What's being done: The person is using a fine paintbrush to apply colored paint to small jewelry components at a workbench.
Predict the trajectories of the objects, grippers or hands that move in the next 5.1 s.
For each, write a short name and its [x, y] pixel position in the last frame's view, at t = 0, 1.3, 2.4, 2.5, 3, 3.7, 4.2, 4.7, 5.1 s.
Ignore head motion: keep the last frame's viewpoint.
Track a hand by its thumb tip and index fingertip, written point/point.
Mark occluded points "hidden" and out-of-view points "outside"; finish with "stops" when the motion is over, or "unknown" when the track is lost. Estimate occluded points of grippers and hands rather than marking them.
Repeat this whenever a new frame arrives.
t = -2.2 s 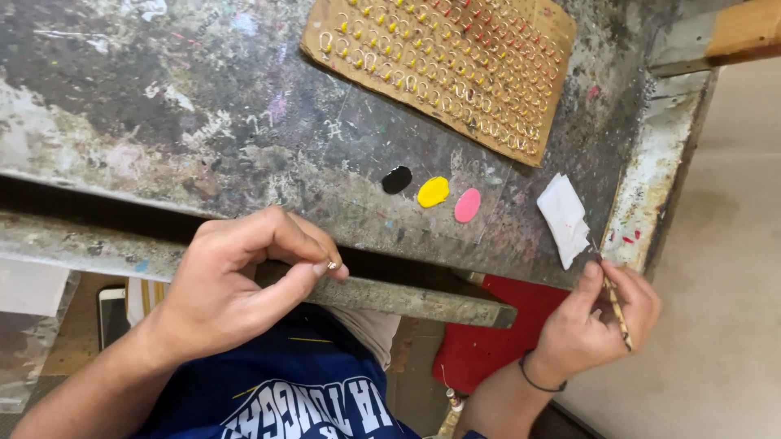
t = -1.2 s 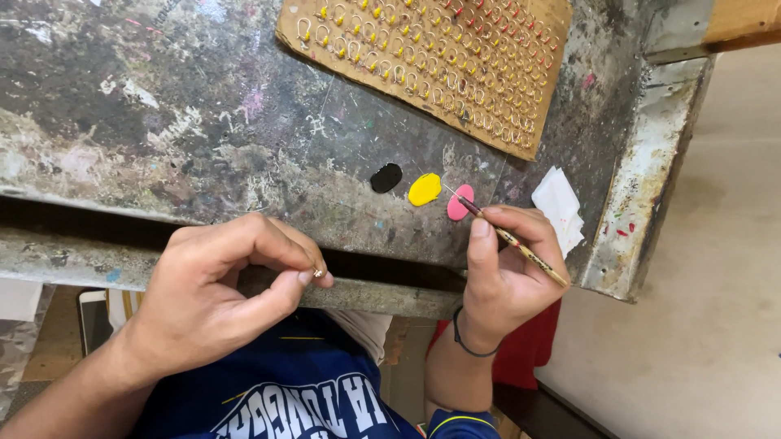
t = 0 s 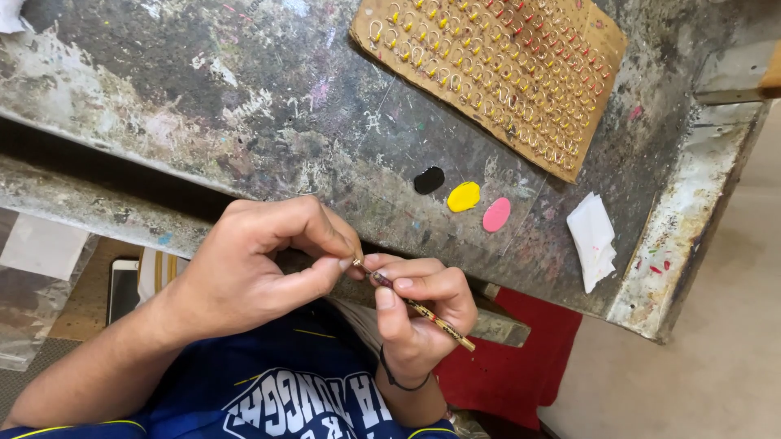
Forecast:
fine paintbrush with patterned handle: [417, 307] [633, 341] [552, 262] [553, 263] [507, 323] [426, 308] stops
left hand: [341, 258]/[338, 264] [347, 256]/[336, 263] [351, 264]/[343, 268] [350, 265]/[343, 268] [355, 259]/[349, 266] stops
right hand: [383, 285]/[404, 293] [620, 306]/[630, 309] [530, 238]/[533, 239] [530, 239]/[533, 239] [491, 300]/[501, 301] [396, 284]/[413, 292] [394, 284]/[411, 293] stops

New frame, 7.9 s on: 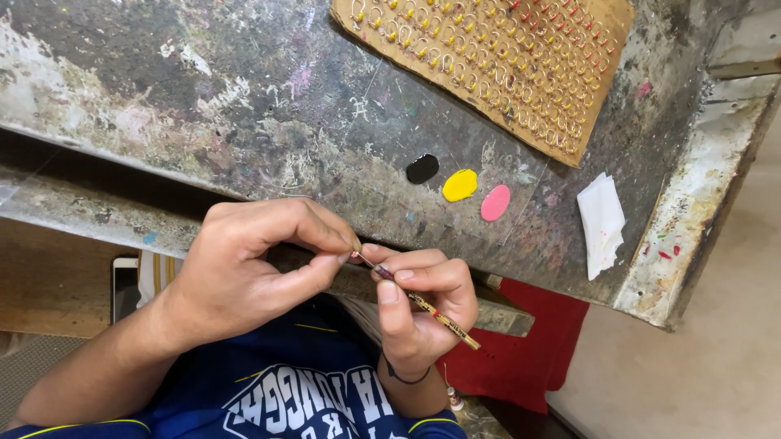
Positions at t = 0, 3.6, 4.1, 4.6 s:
fine paintbrush with patterned handle: [419, 300] [602, 353] [595, 350] [581, 340]
right hand: [388, 278]/[404, 282] [607, 335]/[600, 329] [597, 329]/[592, 322] [563, 314]/[564, 309]

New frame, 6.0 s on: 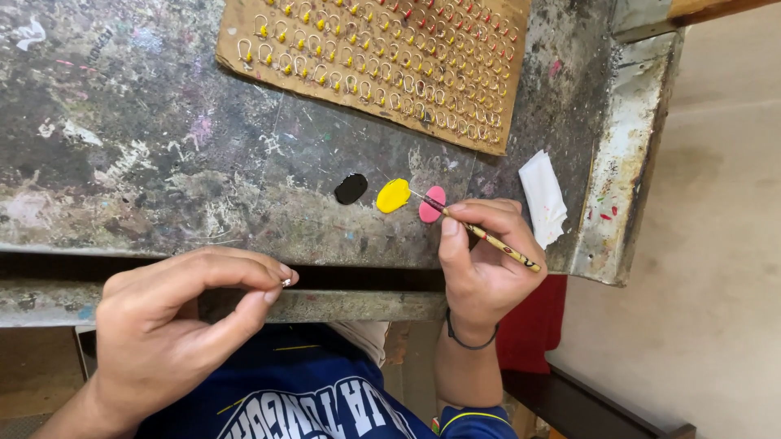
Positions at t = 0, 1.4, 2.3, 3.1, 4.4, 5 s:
fine paintbrush with patterned handle: [475, 229] [363, 315] [361, 317] [360, 318] [361, 316] [551, 288]
left hand: [271, 281]/[274, 292] [273, 285]/[262, 300] [270, 286]/[262, 302] [270, 286]/[262, 303] [268, 288]/[263, 299] [260, 289]/[268, 297]
right hand: [453, 213]/[454, 216] [326, 299]/[348, 301] [323, 300]/[346, 302] [324, 301]/[346, 302] [321, 299]/[345, 302] [543, 246]/[551, 264]

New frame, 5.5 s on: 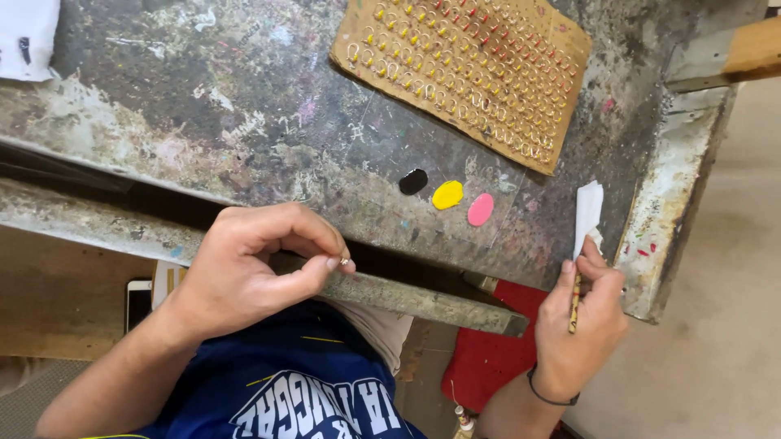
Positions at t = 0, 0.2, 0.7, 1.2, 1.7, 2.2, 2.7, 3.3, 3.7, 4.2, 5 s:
fine paintbrush with patterned handle: [576, 287] [617, 309] [546, 282] [546, 261] [558, 272] [542, 265] [538, 257] [533, 258] [495, 319] [408, 297] [406, 297]
right hand: [574, 265]/[579, 270] [606, 267]/[614, 272] [530, 264]/[531, 260] [533, 244]/[536, 247] [550, 258]/[557, 255] [529, 248]/[541, 252] [523, 242]/[525, 246] [516, 244]/[519, 246] [486, 319]/[501, 302] [381, 282]/[400, 287] [378, 280]/[396, 285]

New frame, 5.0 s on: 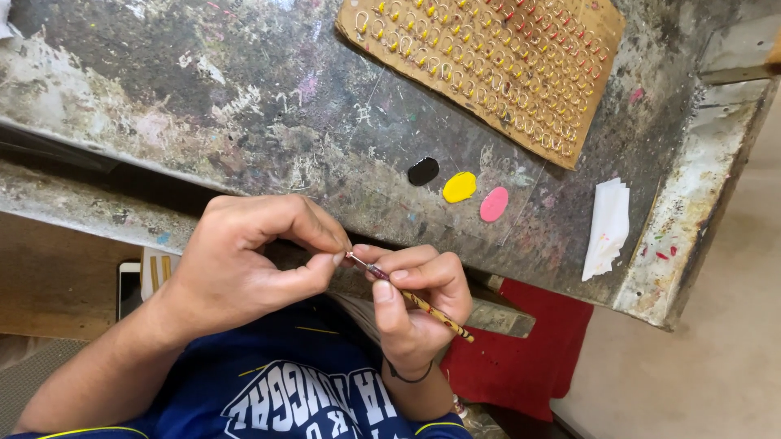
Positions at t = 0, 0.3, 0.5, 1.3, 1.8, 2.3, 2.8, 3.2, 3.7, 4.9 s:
fine paintbrush with patterned handle: [411, 298] [411, 300] [410, 302] [412, 302] [410, 301] [411, 301] [410, 301] [410, 303] [410, 301] [494, 318]
right hand: [381, 279]/[401, 284] [381, 281]/[400, 288] [380, 283]/[399, 289] [383, 283]/[401, 289] [381, 283]/[399, 290] [382, 282]/[401, 288] [383, 282]/[400, 288] [381, 284]/[399, 290] [382, 282]/[399, 286] [462, 297]/[479, 303]

